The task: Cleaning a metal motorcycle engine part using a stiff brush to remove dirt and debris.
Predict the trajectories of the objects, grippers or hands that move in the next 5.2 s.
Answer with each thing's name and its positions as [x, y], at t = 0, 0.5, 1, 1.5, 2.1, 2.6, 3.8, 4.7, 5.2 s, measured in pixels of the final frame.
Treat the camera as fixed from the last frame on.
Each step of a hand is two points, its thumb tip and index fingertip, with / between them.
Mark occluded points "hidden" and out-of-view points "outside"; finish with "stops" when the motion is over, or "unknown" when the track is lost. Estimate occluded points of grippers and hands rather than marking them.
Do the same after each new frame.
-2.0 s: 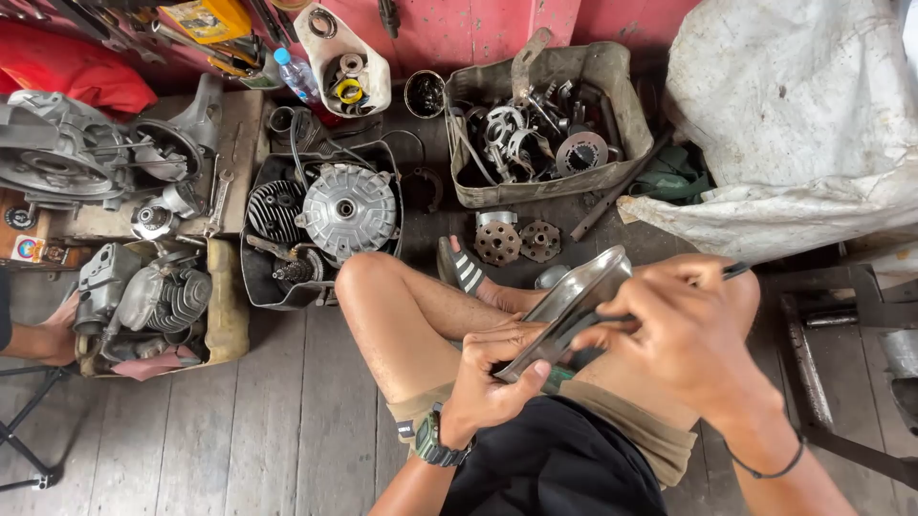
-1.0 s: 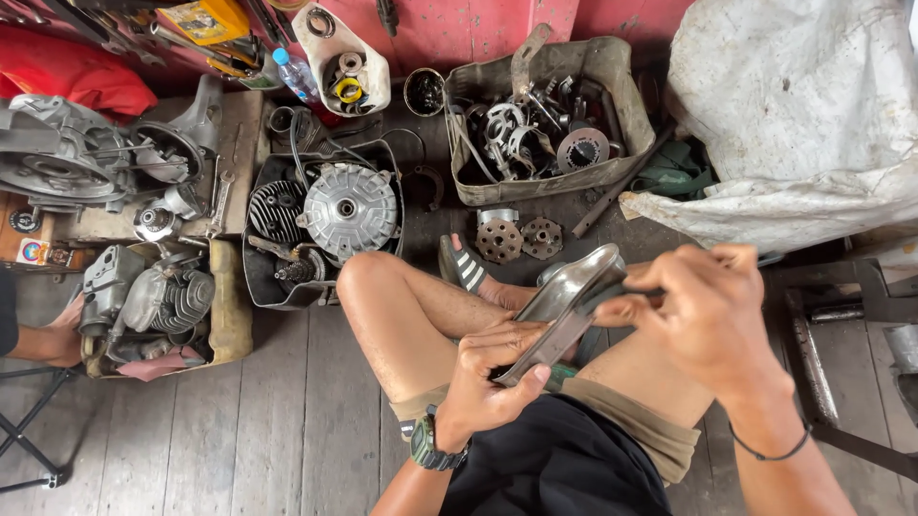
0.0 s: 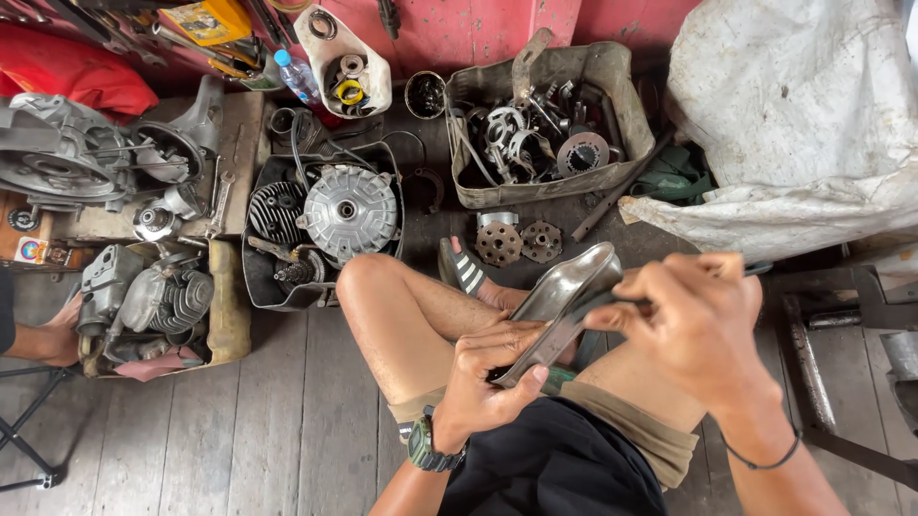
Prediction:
small black stiff brush: [653, 298] [649, 296] [629, 306] [648, 300] [650, 296] [621, 321] [618, 321] [647, 292] [640, 295]
right hand: [579, 312]/[626, 295] [583, 316]/[628, 292] [572, 332]/[613, 306] [577, 318]/[619, 299] [580, 310]/[624, 299] [563, 344]/[601, 323] [559, 341]/[600, 318] [578, 310]/[622, 291] [572, 322]/[617, 295]

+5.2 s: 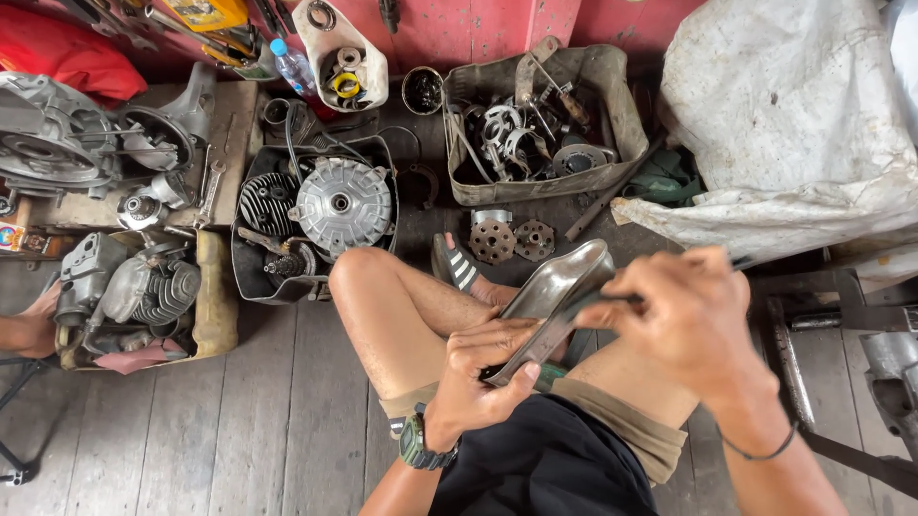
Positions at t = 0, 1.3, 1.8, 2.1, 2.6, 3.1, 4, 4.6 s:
shiny metal engine cover: [552, 308] [543, 304] [532, 308] [536, 306] [523, 346] [531, 395] [571, 458] [595, 457]
small black stiff brush: [640, 295] [628, 322] [636, 308] [629, 308] [587, 405] [627, 421] outside outside
left hand: [536, 367]/[546, 336] [531, 368]/[538, 334] [529, 371]/[533, 342] [531, 369]/[534, 342] [516, 419]/[522, 386] [524, 478]/[532, 435] outside outside
right hand: [572, 321]/[617, 295] [596, 318]/[609, 303] [592, 295]/[611, 298] [600, 306]/[607, 292] [555, 404]/[563, 398] [598, 407]/[615, 417] [635, 505]/outside outside

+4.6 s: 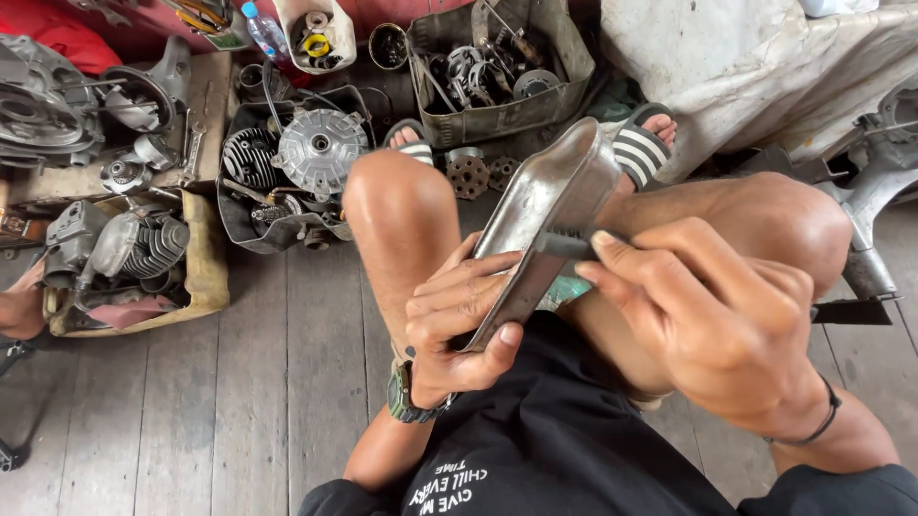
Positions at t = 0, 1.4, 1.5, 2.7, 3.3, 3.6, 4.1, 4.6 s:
shiny metal engine cover: [542, 229] [521, 91] [514, 68] [501, 0] [497, 8] stops
small black stiff brush: [620, 261] [576, 112] [596, 55] [555, 2] [533, 25] [534, 34] outside [536, 25]
left hand: [518, 324]/[528, 284] [500, 175]/[509, 131] [495, 146]/[506, 107] [487, 66]/[495, 34] [480, 72]/[488, 39] stops
right hand: [588, 263]/[612, 264] [548, 123]/[580, 116] [571, 55]/[585, 38] [530, 19]/[549, 5] [521, 40]/[521, 12] [521, 51]/[524, 28] outside [525, 40]/[525, 9]

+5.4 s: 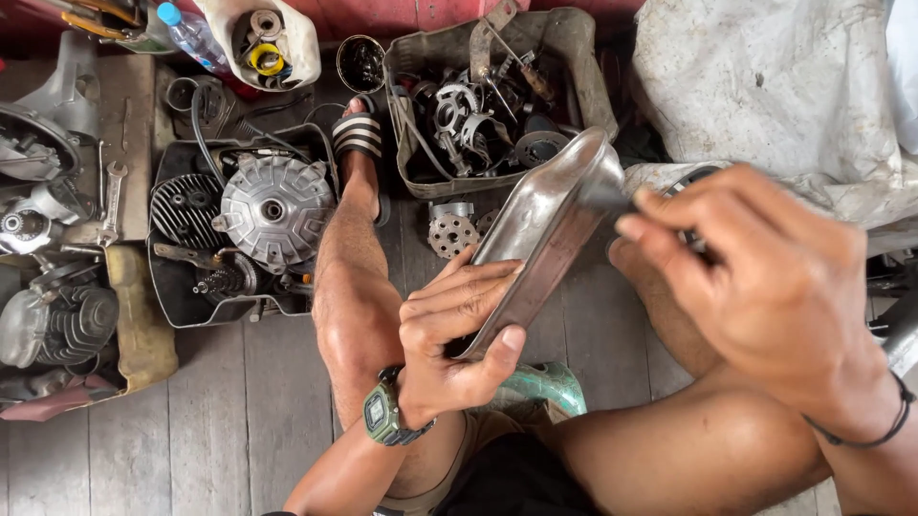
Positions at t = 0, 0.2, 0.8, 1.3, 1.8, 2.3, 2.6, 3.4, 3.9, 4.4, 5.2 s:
small black stiff brush: [671, 226] [622, 273] [662, 245] [687, 230] [691, 232] [714, 230] [712, 216] [670, 264] [690, 232] [634, 279] [648, 251]
left hand: [518, 330]/[526, 282] [516, 335]/[525, 283] [516, 333]/[526, 285] [516, 336]/[528, 288] [522, 342]/[533, 292] [522, 342]/[536, 295] [527, 340]/[540, 297] [520, 343]/[536, 301] [519, 343]/[532, 298] [520, 342]/[532, 293] [514, 333]/[526, 283]
right hand: [628, 221]/[660, 213] [602, 269]/[613, 259] [626, 238]/[653, 230] [647, 220]/[689, 221] [646, 228]/[693, 230] [687, 222]/[717, 221] [672, 216]/[705, 215] [639, 263]/[674, 262] [646, 224]/[685, 221] [598, 281]/[618, 271] [603, 269]/[629, 264]

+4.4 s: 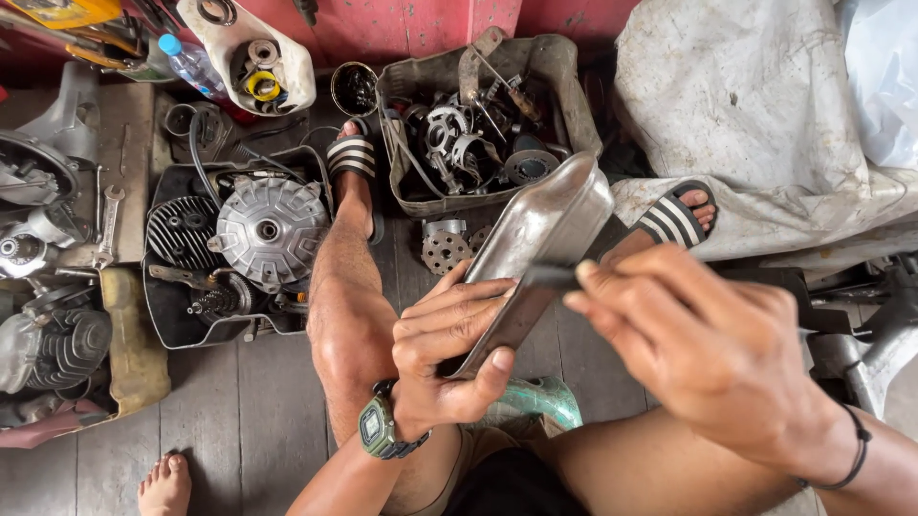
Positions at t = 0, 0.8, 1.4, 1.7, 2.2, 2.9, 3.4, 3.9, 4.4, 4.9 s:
small black stiff brush: [617, 291] [629, 264] [590, 307] [589, 307] [620, 280] [607, 285] [616, 261] [580, 310] [612, 263] [579, 308]
left hand: [511, 355]/[521, 307] [505, 347]/[515, 297] [505, 343]/[513, 293] [504, 344]/[512, 294] [509, 345]/[516, 295] [506, 342]/[515, 295] stops
right hand: [584, 294]/[602, 283] [587, 282]/[611, 276] [572, 318]/[569, 295] [567, 315]/[573, 297] [588, 289]/[609, 274] [576, 298]/[594, 282] [587, 265]/[607, 257] [556, 321]/[557, 299] [590, 269]/[594, 248] [560, 320]/[555, 294]

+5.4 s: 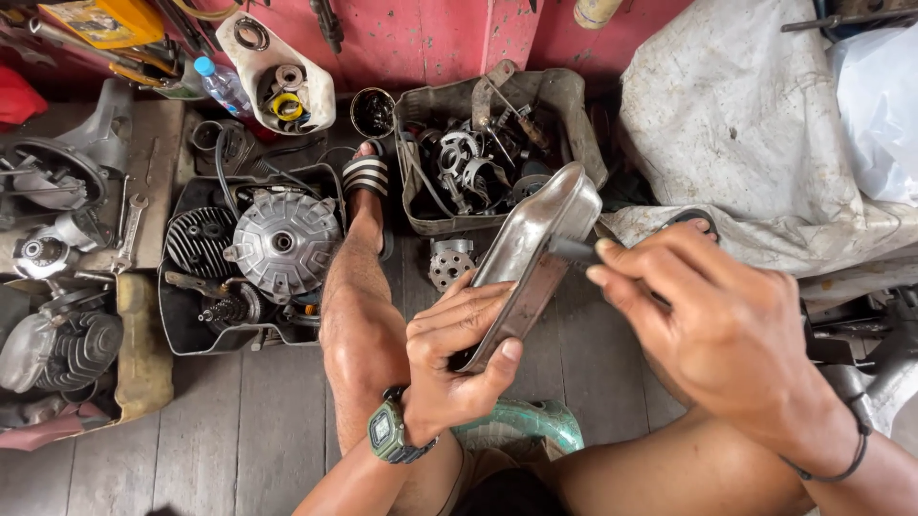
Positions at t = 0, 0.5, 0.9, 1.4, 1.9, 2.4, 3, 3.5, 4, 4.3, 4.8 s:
small black stiff brush: [631, 271] [592, 323] [584, 329] [629, 270] [638, 275] [639, 270] [593, 320] [638, 277] [589, 329] [597, 320] [591, 308]
left hand: [517, 347]/[528, 305] [517, 350]/[527, 302] [512, 352]/[522, 305] [515, 352]/[522, 307] [515, 354]/[523, 308] [514, 357]/[523, 309] [511, 359]/[521, 311] [517, 358]/[523, 309] [513, 354]/[523, 306] [515, 352]/[523, 307] [541, 373]/[522, 287]
right hand: [607, 271]/[616, 261] [569, 337]/[568, 312] [565, 339]/[562, 313] [604, 272]/[621, 268] [611, 278]/[632, 269] [612, 271]/[627, 267] [578, 330]/[573, 306] [615, 280]/[627, 265] [577, 335]/[572, 317] [579, 327]/[581, 315] [575, 307]/[574, 293]

